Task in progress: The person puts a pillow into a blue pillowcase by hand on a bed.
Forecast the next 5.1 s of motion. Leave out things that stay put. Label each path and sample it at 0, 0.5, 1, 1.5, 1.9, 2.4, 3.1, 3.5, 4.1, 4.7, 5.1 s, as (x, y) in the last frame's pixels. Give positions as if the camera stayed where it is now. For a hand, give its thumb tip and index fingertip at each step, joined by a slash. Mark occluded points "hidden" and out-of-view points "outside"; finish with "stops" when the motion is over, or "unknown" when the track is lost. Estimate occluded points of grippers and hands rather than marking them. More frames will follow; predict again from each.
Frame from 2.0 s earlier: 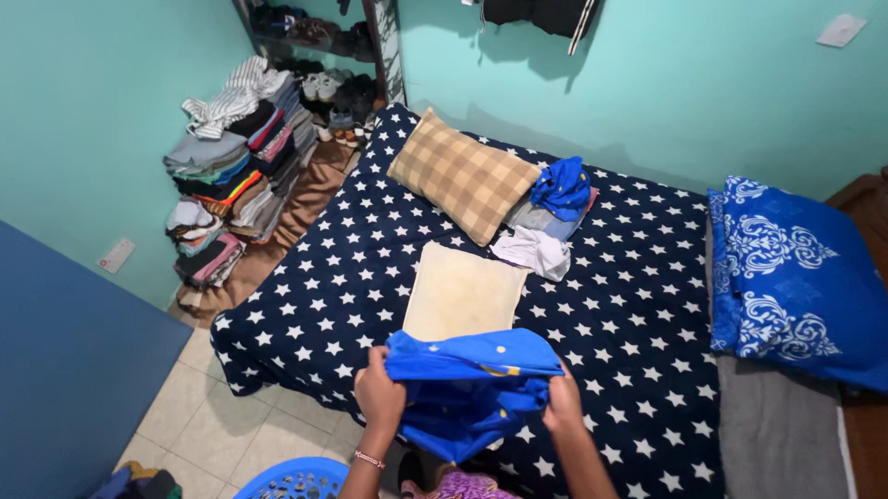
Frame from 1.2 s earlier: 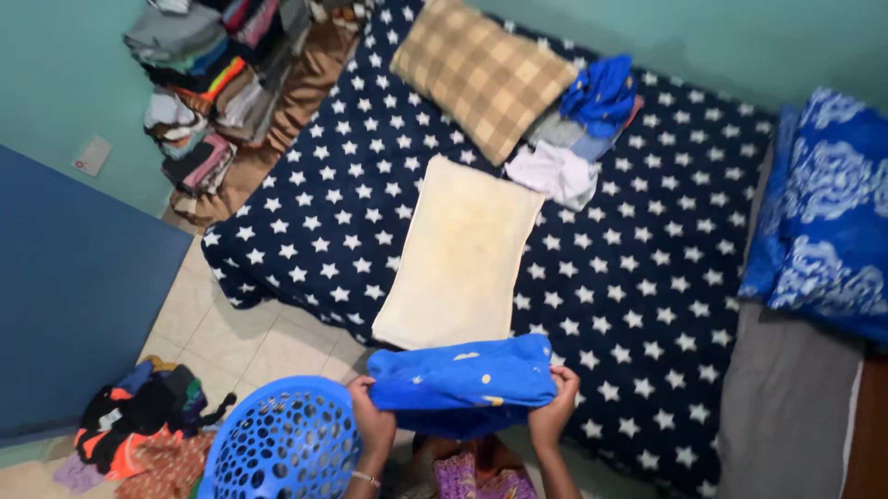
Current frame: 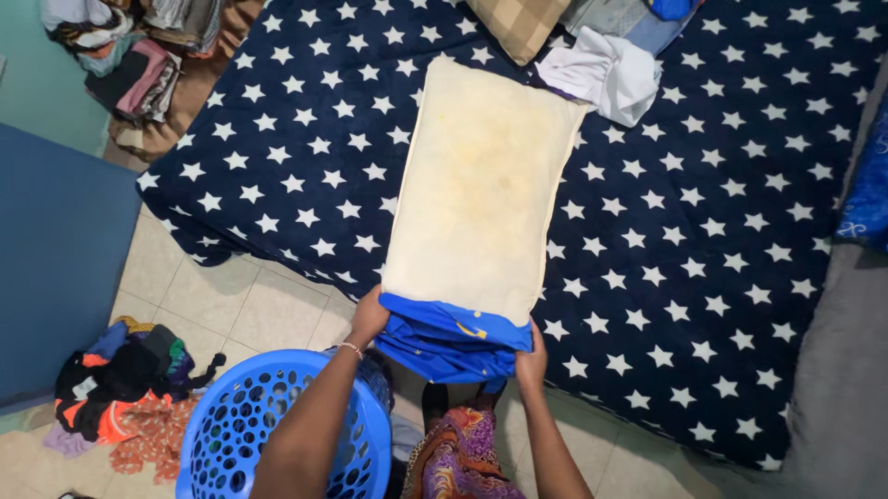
blue pillowcase with yellow moons and stars: (452, 340) (509, 395) (545, 379) (492, 315) (444, 244) (468, 177) (459, 35) (467, 38) outside outside outside
cream pillow: (480, 194) (496, 344) (587, 375) (550, 357) (524, 344) (493, 329) (499, 296) (467, 308) (560, 268) (546, 163) (507, 250)
left hand: (392, 293)/(390, 285) (386, 377)/(390, 364) (415, 319)/(428, 310) (343, 219)/(382, 213) (307, 139)/(354, 138) (382, 180)/(386, 180) (509, 200)/(509, 137) (596, 278)/(590, 256) (508, 172)/(486, 120) (223, 78)/outside outside
right hand: (519, 332)/(527, 314) (634, 383)/(618, 358) (664, 365)/(636, 357) (630, 289)/(599, 288) (557, 251)/(525, 241) (562, 273)/(568, 224) (513, 162)/(496, 168) (541, 103)/(504, 100) (561, 75)/(535, 121) (780, 37)/outside (533, 223)/(536, 162)

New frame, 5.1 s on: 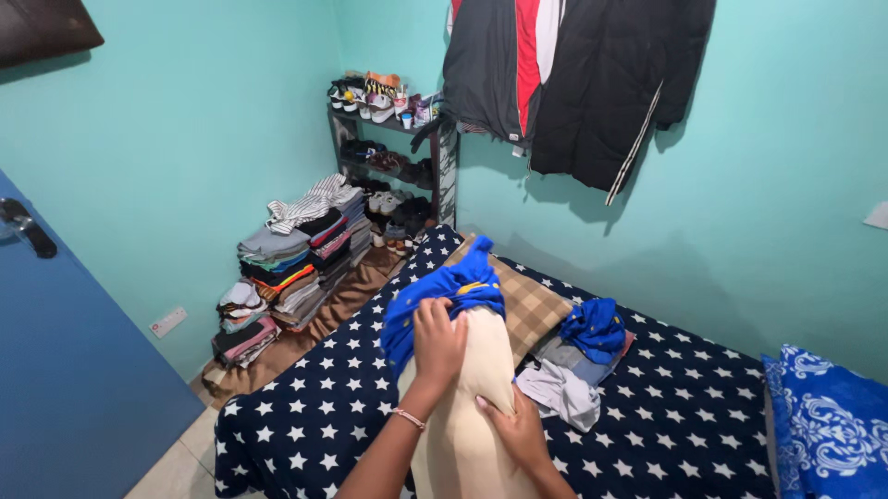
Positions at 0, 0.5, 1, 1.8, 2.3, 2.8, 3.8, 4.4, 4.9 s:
blue pillowcase with yellow moons and stars: (444, 294) (457, 306) (468, 321) (525, 309) (554, 307) (523, 295) (489, 348) (507, 379) (498, 387)
cream pillow: (468, 409) (479, 434) (469, 434) (507, 433) (521, 441) (506, 406) (489, 479) (502, 490) (479, 487)
left hand: (461, 312)/(445, 301) (495, 362)/(495, 361) (536, 415)/(535, 411) (467, 355)/(458, 342) (439, 349)/(418, 316) (488, 332)/(475, 314) (513, 417)/(502, 413) (472, 460)/(478, 442) (437, 468)/(430, 440)
right hand: (478, 399)/(483, 380) (504, 388)/(515, 369) (517, 386)/(515, 376) (573, 398)/(570, 378) (610, 399)/(604, 392) (541, 407)/(565, 402) (524, 401)/(513, 394) (562, 413)/(543, 406) (515, 427)/(502, 419)

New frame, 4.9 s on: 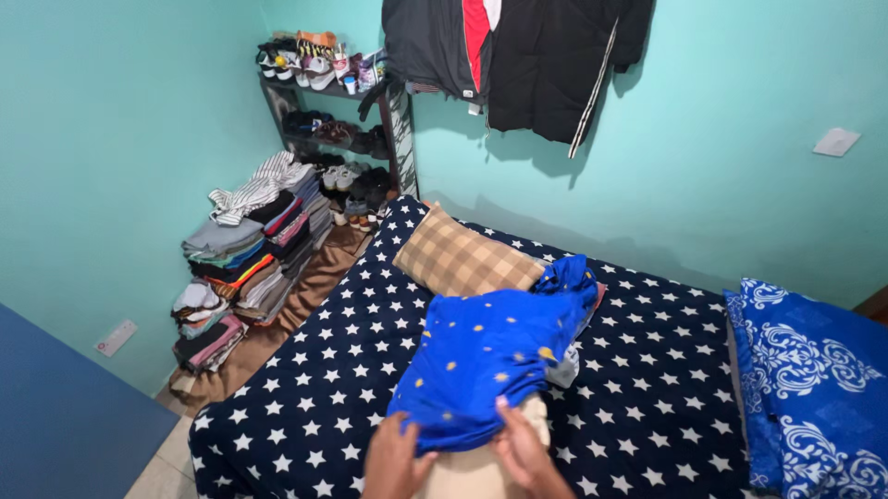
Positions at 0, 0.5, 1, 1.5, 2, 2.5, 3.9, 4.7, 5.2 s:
blue pillowcase with yellow moons and stars: (483, 363) (477, 354) (425, 327) (423, 331) (447, 367) (516, 373) (450, 422) (433, 405) (451, 400)
cream pillow: (472, 464) (480, 461) (440, 452) (450, 460) (479, 485) (494, 465) (488, 382) (489, 362) (482, 347)
left hand: (428, 453)/(417, 426) (456, 428)/(452, 419) (420, 390)/(407, 372) (440, 392)/(441, 370) (479, 428)/(479, 416) (460, 445)/(459, 441) (415, 377)/(404, 392) (403, 366)/(410, 368) (411, 333)/(381, 319)
right hand: (503, 400)/(489, 394) (474, 423)/(478, 408) (444, 423)/(442, 440) (460, 405)/(451, 408) (483, 409)/(486, 397) (535, 387)/(540, 382) (495, 386)/(500, 352) (443, 400)/(450, 388) (473, 389)/(491, 392)

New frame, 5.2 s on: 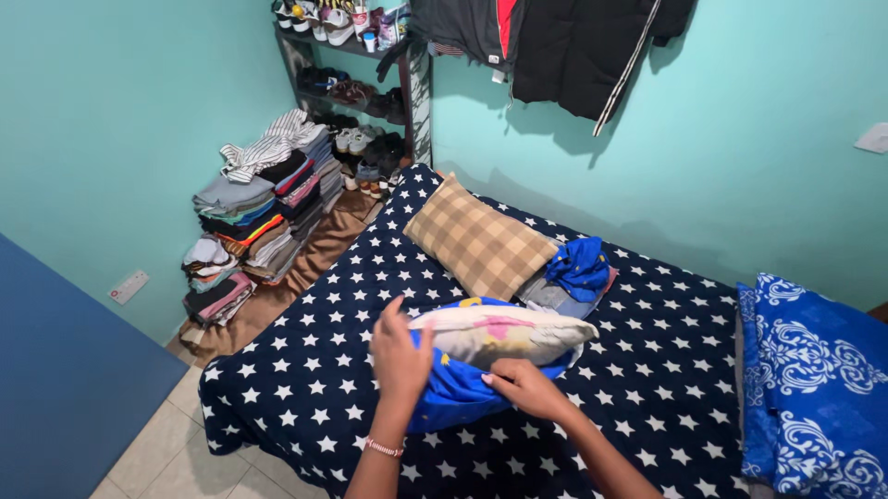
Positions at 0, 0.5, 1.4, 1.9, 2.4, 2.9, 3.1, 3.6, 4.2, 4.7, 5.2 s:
blue pillowcase with yellow moons and stars: (465, 388) (471, 405) (488, 412) (463, 433) (471, 427) (483, 437) (494, 424) (506, 452) (516, 477) (518, 479) (481, 454)
cream pillow: (499, 337) (524, 365) (545, 385) (534, 418) (516, 379) (558, 390) (562, 370) hidden hidden hidden hidden
left hand: (429, 318)/(399, 301) (465, 373)/(443, 386) (443, 360)/(437, 359) (414, 377)/(406, 378) (377, 367)/(385, 371) (488, 389)/(502, 386) (514, 385)/(526, 367) (532, 421)/(525, 421) (524, 442)/(510, 462) (490, 433)/(482, 456) (503, 409)/(498, 386)
right hand: (486, 378)/(504, 383) (529, 382)/(537, 394) (576, 405)/(575, 432) (545, 475)/(549, 487) (570, 409)/(582, 417) (541, 442)/(532, 425) (558, 404)/(562, 405) (621, 452)/(621, 452) (616, 413)/(597, 414) (613, 424)/(612, 421) (553, 418)/(550, 415)

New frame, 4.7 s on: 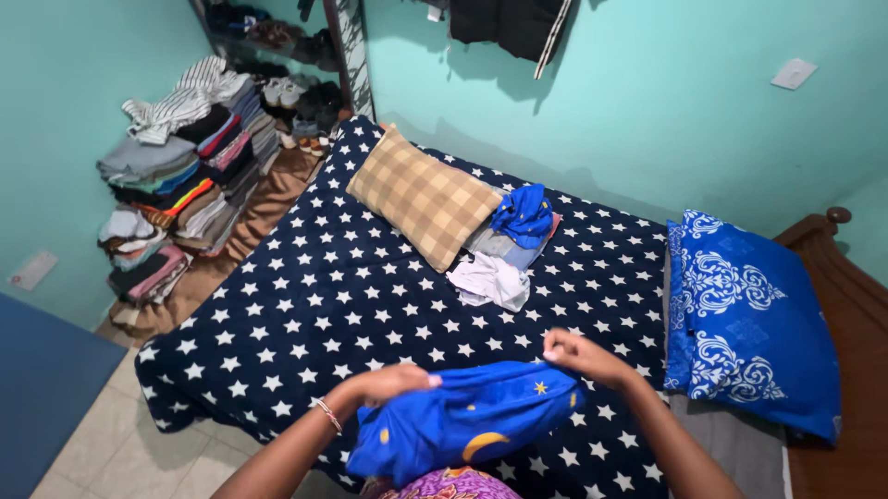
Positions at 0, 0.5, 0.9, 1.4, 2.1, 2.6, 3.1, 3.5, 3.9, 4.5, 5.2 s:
blue pillowcase with yellow moons and stars: (465, 419) (424, 401) (397, 393) (377, 397) (380, 385) (391, 384) (425, 379) (460, 394) (474, 433) (476, 433) (486, 433)
cream pillow: hidden hidden hidden hidden hidden (403, 344) (433, 339) (466, 361) (490, 397) (488, 387) hidden
left hand: (435, 380)/(430, 403) (440, 356)/(434, 336) (425, 340)/(425, 339) (418, 347)/(402, 352) (408, 332)/(402, 327) (424, 374)/(441, 373) (355, 367)/(349, 307) (361, 363)/(384, 372) (433, 436)/(421, 432) (441, 391)/(441, 401) (415, 410)/(402, 411)
right hand: (548, 356)/(548, 353) (491, 358)/(489, 356) (476, 369)/(476, 371) (448, 356)/(442, 356) (462, 340)/(454, 334) (490, 322)/(478, 311) (494, 357)/(487, 342) (559, 348)/(542, 351) (590, 343)/(572, 352) (529, 407)/(526, 401) (526, 385)/(531, 388)

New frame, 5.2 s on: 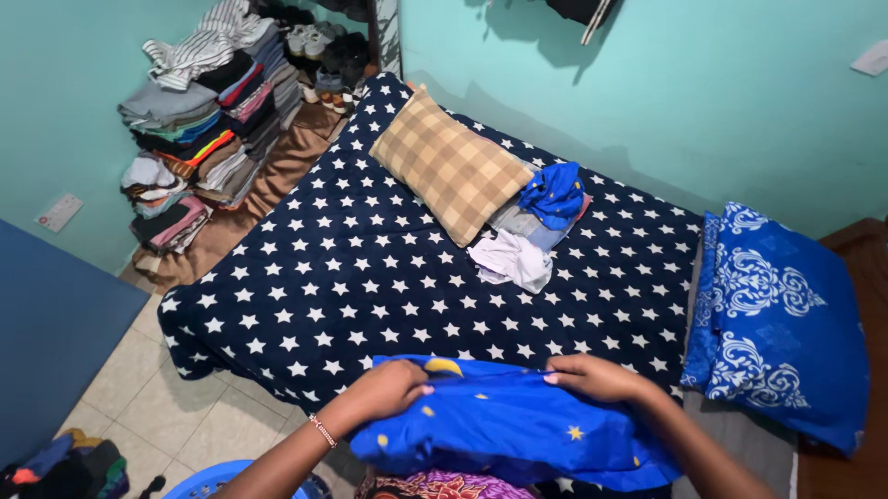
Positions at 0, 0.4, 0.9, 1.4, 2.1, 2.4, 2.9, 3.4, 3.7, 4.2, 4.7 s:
blue pillowcase with yellow moons and stars: (502, 423) (494, 416) (500, 393) (508, 405) (529, 367) (455, 317) (421, 327) (419, 321) (419, 317) (435, 322) (502, 388)
left hand: (431, 393)/(418, 392) (422, 365)/(416, 367) (400, 364)/(399, 359) (376, 422)/(403, 399) (324, 341)/(344, 352) (314, 213)/(307, 230) (374, 370)/(357, 378) (377, 405)/(376, 421) (371, 404)/(375, 416) (334, 361)/(350, 379) (337, 382)/(351, 391)
right hand: (548, 379)/(551, 382) (530, 390)/(536, 389) (593, 371)/(572, 362) (614, 466)/(627, 409) (736, 303)/(714, 308) (583, 183)/(587, 199) (498, 354)/(505, 357) (510, 381)/(500, 391) (510, 372)/(503, 382) (563, 323)/(551, 337) (661, 314)/(647, 334)

